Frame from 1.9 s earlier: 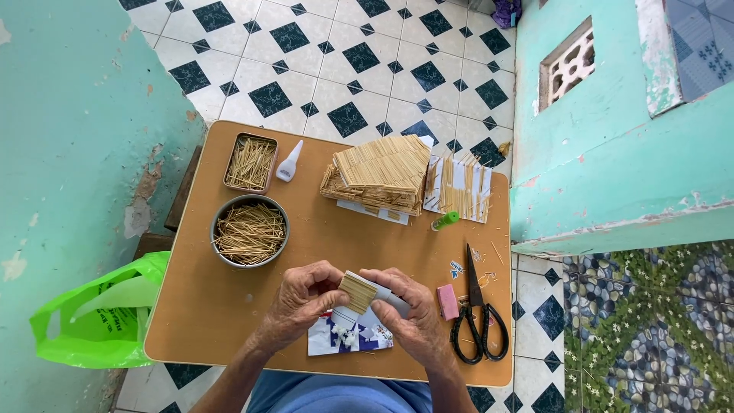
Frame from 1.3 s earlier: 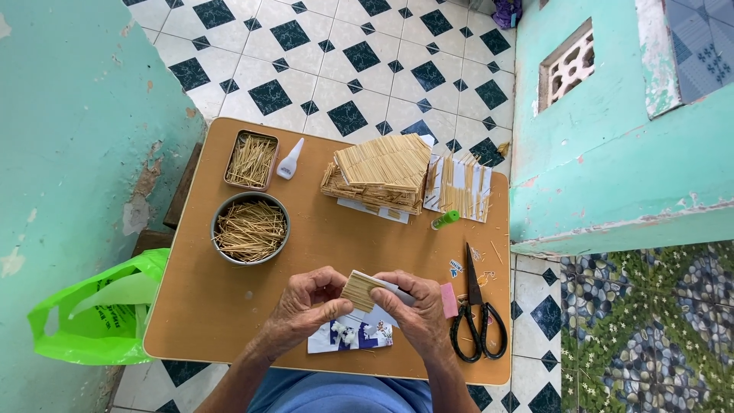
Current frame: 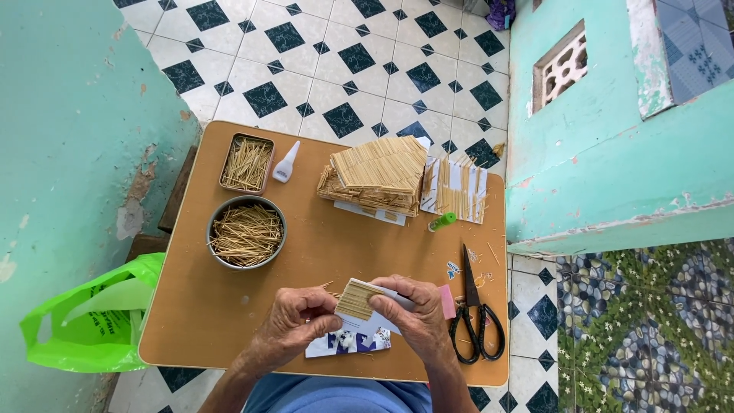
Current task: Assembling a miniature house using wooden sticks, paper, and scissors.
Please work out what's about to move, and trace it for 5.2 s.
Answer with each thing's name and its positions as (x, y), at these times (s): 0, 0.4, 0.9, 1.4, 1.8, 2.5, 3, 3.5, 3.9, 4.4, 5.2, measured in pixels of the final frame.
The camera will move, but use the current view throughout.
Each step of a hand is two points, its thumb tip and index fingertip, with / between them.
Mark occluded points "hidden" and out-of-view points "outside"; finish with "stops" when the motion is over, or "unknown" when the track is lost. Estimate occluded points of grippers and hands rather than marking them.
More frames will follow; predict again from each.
white card with glued wooden sticks: (365, 303) (362, 305) (356, 315) (350, 319) (353, 311) (348, 315) (357, 311) stops
left hand: (342, 321)/(346, 316) (342, 334)/(346, 314) (344, 305)/(340, 308) (346, 296)/(343, 305) (355, 323)/(351, 317) (344, 310)/(343, 315) (349, 321)/(352, 306) (352, 319)/(354, 301) (354, 327)/(354, 300) (350, 320)/(351, 297) (350, 313)/(351, 291)
right hand: (372, 299)/(366, 289) (371, 301)/(366, 289) (361, 310)/(353, 299) (355, 314)/(353, 302) (357, 310)/(354, 301) (372, 297)/(358, 286) (384, 309)/(374, 303) (386, 310)/(379, 303) (385, 308)/(377, 301) (387, 305)/(377, 294) (386, 297)/(376, 291)

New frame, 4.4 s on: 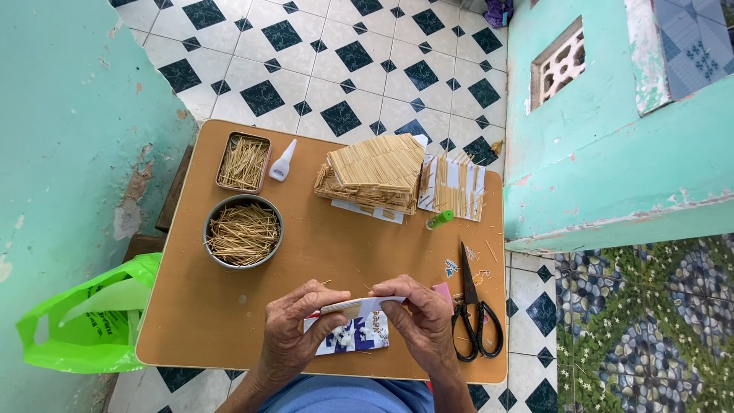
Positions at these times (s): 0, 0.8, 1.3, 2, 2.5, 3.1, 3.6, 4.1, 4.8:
white card with glued wooden sticks: (356, 305) (352, 306) (358, 290) (354, 269) (368, 265) (369, 270) (370, 269) (370, 271) (367, 278)
left hand: (347, 318)/(348, 295) (347, 311)/(347, 289) (343, 300)/(337, 280) (333, 277)/(326, 268) (347, 283)/(342, 273) (348, 288)/(345, 286) (342, 287)/(344, 283) (345, 294)/(344, 281) (349, 298)/(341, 284)
right hand: (384, 303)/(374, 292) (383, 295)/(373, 288) (381, 301)/(384, 284) (369, 307)/(369, 273) (350, 292)/(363, 267) (352, 297)/(367, 266) (352, 297)/(365, 273) (353, 299)/(368, 273) (348, 301)/(364, 278)

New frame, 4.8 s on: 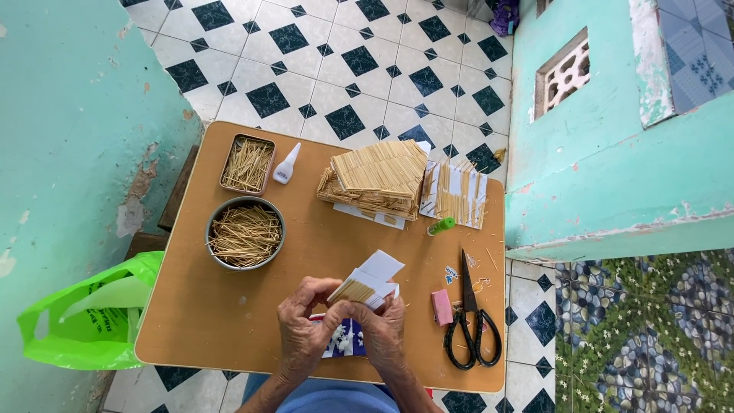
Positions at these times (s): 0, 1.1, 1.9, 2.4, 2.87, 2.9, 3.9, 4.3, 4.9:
white card with glued wooden sticks: (367, 282) (351, 275) (340, 245) (341, 242) (344, 239) (343, 238) (343, 229) (341, 232) (338, 237)
black scissors: (469, 309) (469, 309) (471, 309) (483, 314) (490, 324) (484, 322) (385, 300) stops
left hand: (349, 302)/(342, 287) (342, 307)/(342, 296) (343, 271)/(346, 264) (352, 270)/(354, 263) (357, 268)/(358, 255) (357, 268)/(358, 253) (360, 260)/(361, 246) (358, 264)/(359, 248) (353, 266)/(358, 252)
right hand: (348, 305)/(365, 282) (348, 308)/(365, 269) (459, 346)/(482, 328) (481, 351)/(501, 326) (465, 381)/(479, 336) (457, 378)/(473, 334) (355, 345)/(395, 278) (357, 330)/(401, 280) (361, 327)/(401, 281)

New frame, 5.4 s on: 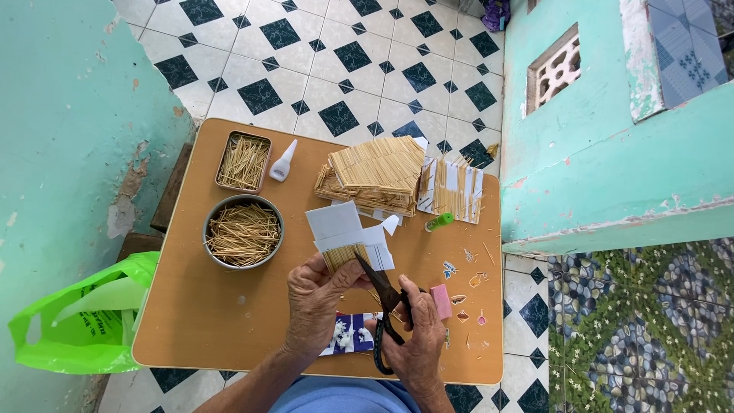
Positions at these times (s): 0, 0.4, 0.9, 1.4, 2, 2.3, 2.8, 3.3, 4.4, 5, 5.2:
white card with glued wooden sticks: (342, 237) (346, 236) (351, 234) (351, 239) (351, 241) (349, 243) (349, 245) (350, 246) (354, 249) stops
left hand: (357, 268)/(361, 250) (363, 269)/(366, 251) (368, 266)/(370, 252) (367, 271)/(368, 253) (366, 273)/(369, 257) (366, 273)/(368, 258) (366, 275)/(368, 259) (368, 275)/(371, 264) (373, 276)/(375, 266) stops

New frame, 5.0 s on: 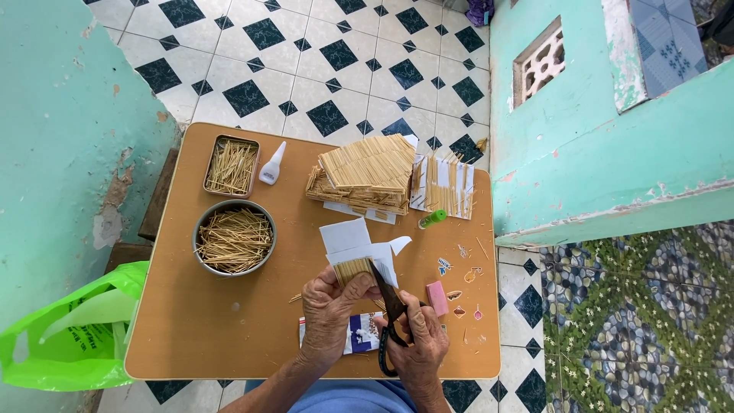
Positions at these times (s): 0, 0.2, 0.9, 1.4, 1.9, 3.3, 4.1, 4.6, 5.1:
white card with glued wooden sticks: (351, 252) (351, 253) (352, 255) (349, 256) (351, 259) (387, 276) (400, 302) (376, 282) (337, 265)
black scissors: (395, 307) (395, 308) (395, 306) (393, 307) (394, 308) (445, 332) (454, 325) (380, 315) (349, 298)
white paper offcut strip: hidden hidden hidden hidden hidden (525, 293) (525, 293) (525, 293) (496, 287)
left hand: (370, 278)/(372, 268) (371, 277)/(374, 267) (373, 279)/(372, 266) (367, 275)/(370, 267) (369, 279)/(372, 268) (403, 299)/(402, 293) (410, 327)/(421, 291) (385, 299)/(389, 287) (346, 283)/(352, 269)
right hand: (376, 316)/(402, 293) (376, 316)/(402, 293) (379, 314)/(402, 294) (372, 320)/(401, 293) (372, 320)/(403, 292) (421, 334)/(443, 317) (439, 346)/(451, 305) (457, 322)/(448, 310) (489, 300)/(493, 288)

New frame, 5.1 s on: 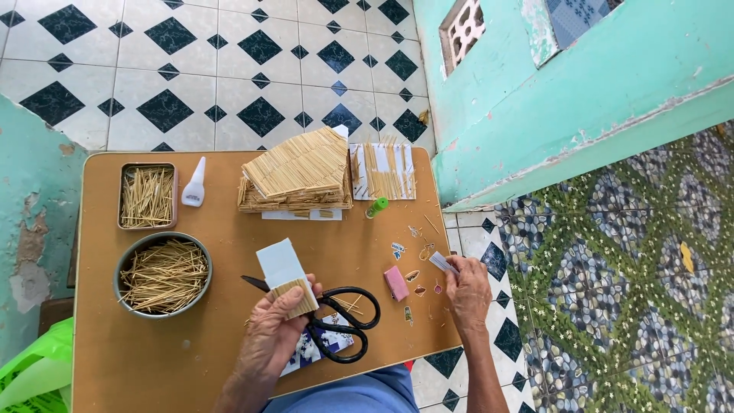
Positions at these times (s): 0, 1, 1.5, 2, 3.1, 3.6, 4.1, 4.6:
white card with glued wooden sticks: (286, 276) (278, 275) (282, 274) (281, 273) (269, 273) stops
black scissors: (305, 306) (296, 305) (301, 303) (299, 302) (291, 302) stops
white paper offcut strip: (444, 264) (408, 253) (406, 258) (406, 258) (406, 258) (406, 258) (397, 252) (402, 212)
left hand: (298, 293)/(303, 276) (289, 289)/(292, 275) (293, 287)/(294, 271) (292, 286)/(293, 270) (283, 286)/(287, 273) (285, 285)/(292, 275) (284, 286)/(285, 273) (280, 286)/(284, 274)
right hand: (448, 271)/(450, 259) (419, 252)/(420, 247) (430, 220)/(434, 205) (436, 220)/(429, 207) (443, 229)/(438, 219) (430, 235)/(428, 226) (401, 257)/(406, 253) (405, 203)/(407, 205)

